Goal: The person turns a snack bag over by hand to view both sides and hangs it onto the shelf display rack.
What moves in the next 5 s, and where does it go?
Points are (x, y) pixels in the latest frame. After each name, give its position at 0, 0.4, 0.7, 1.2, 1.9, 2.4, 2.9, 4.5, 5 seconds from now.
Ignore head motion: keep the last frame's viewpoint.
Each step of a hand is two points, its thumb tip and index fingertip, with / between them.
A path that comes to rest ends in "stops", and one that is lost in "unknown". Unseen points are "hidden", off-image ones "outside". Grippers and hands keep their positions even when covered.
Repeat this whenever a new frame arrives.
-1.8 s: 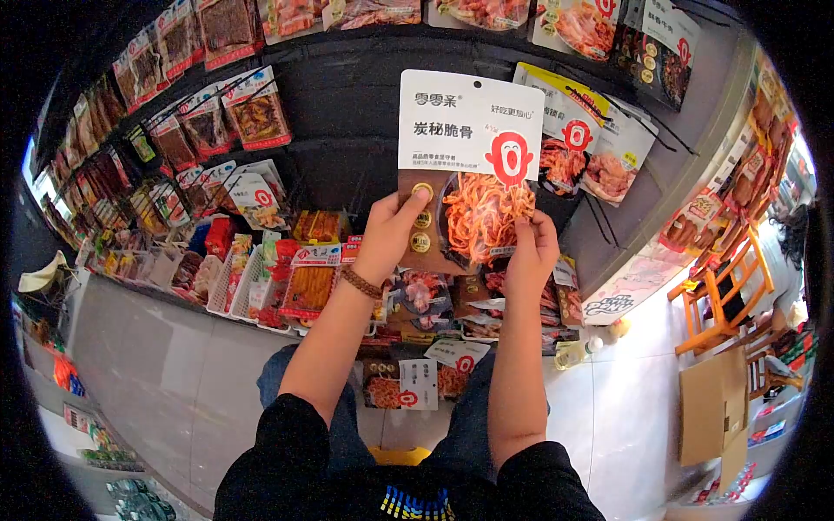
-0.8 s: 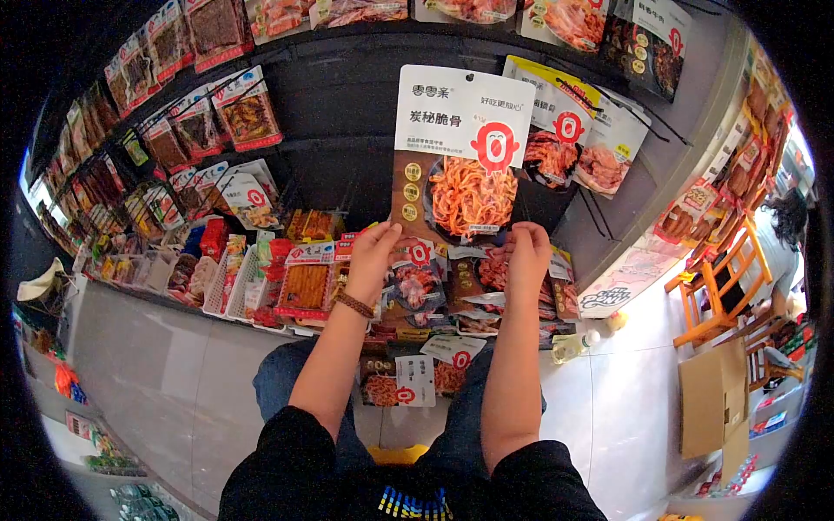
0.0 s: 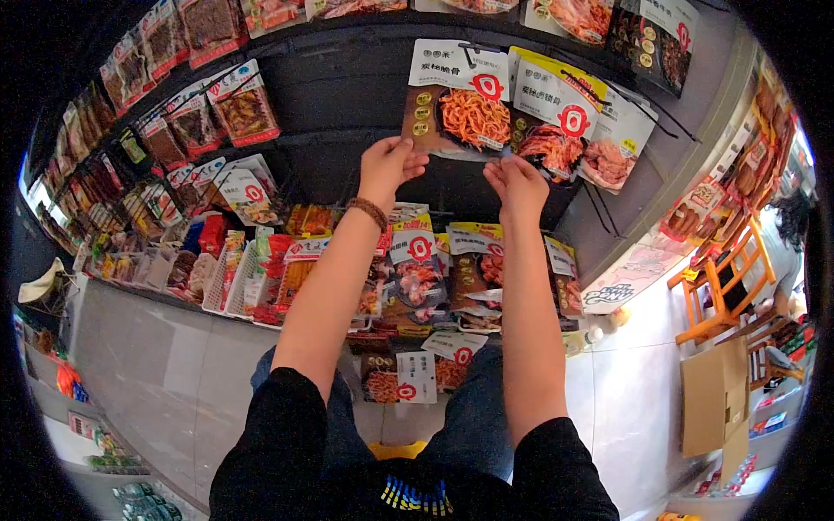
white and brown snack bag: (397, 376) (397, 376) (397, 376) (397, 376) (397, 376) (397, 376) (399, 376) (407, 367) (419, 370)
left hand: (410, 140)/(411, 143) (410, 131)/(415, 135) (412, 128)/(416, 135) (421, 149)/(415, 151) (361, 265)/(370, 267) (388, 347)/(379, 346) (384, 382)/(382, 380) (381, 379)/(382, 382) (380, 354)/(378, 350)
right hand: (509, 159)/(507, 156) (493, 151)/(490, 151) (480, 157)/(497, 152) (483, 181)/(501, 173) (512, 255)/(502, 252) (456, 343)/(464, 340) (435, 395)/(436, 394) (416, 367)/(418, 363) (443, 367)/(443, 360)

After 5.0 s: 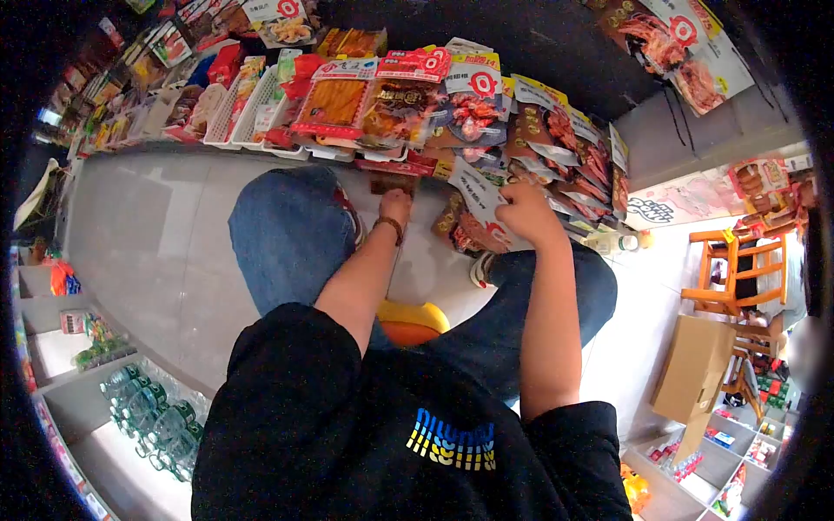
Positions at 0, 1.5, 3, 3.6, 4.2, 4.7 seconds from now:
white and brown snack bag: (474, 208) (473, 196) (529, 155) (520, 7) outside outside
left hand: (408, 195)/(404, 191) (415, 46)/(416, 43) (454, 151)/(450, 150) outside/(445, 11) outside outside/(454, 10)
right hand: (503, 212)/(502, 205) (499, 217)/(496, 209) (603, 177)/(606, 166) (616, 73)/(596, 68) (539, 44)/(527, 38) (566, 46)/(554, 40)

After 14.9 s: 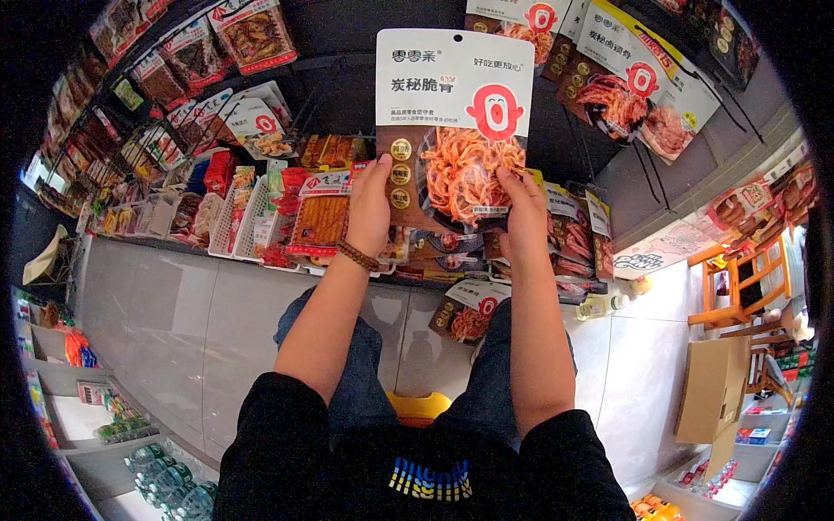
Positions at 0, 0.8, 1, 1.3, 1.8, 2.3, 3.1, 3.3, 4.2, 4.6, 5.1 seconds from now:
left hand: (383, 154)/(401, 156) (382, 153)/(401, 158) (382, 154)/(402, 159) (388, 157)/(400, 154) (385, 157)/(399, 155) (383, 155)/(402, 159) (384, 155)/(402, 162) (383, 155)/(401, 163) (381, 155)/(398, 161) (381, 157)/(394, 159) (403, 165)/(386, 137)

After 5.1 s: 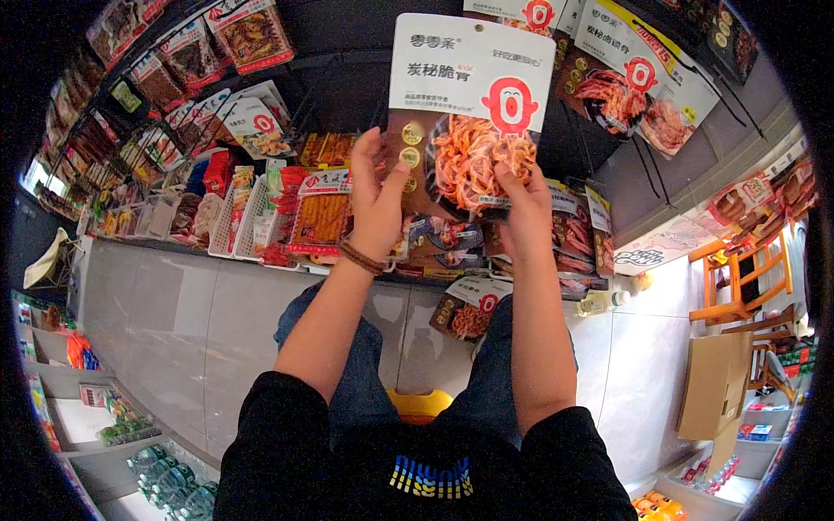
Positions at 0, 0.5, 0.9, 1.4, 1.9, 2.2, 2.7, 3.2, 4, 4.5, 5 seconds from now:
white and brown snack bag: (465, 119) (481, 106) (473, 109) (438, 105) (413, 109) (396, 121) (400, 122) (418, 124) (433, 121) stops
left hand: (403, 161)/(385, 133) (449, 195)/(432, 145) (465, 204)/(426, 142) (466, 208)/(401, 132) (438, 206)/(393, 127) (375, 194)/(408, 147) (326, 173)/(381, 143) (328, 166)/(388, 141) (349, 160)/(392, 142) (359, 153)/(393, 146) (356, 150)/(391, 135)
right hand: (502, 166)/(506, 149) (502, 167)/(511, 151) (487, 177)/(496, 162) (445, 199)/(465, 166) (421, 227)/(437, 159) (434, 223)/(444, 161) (479, 173)/(492, 142) (483, 171)/(473, 159) (495, 170)/(488, 156) stops

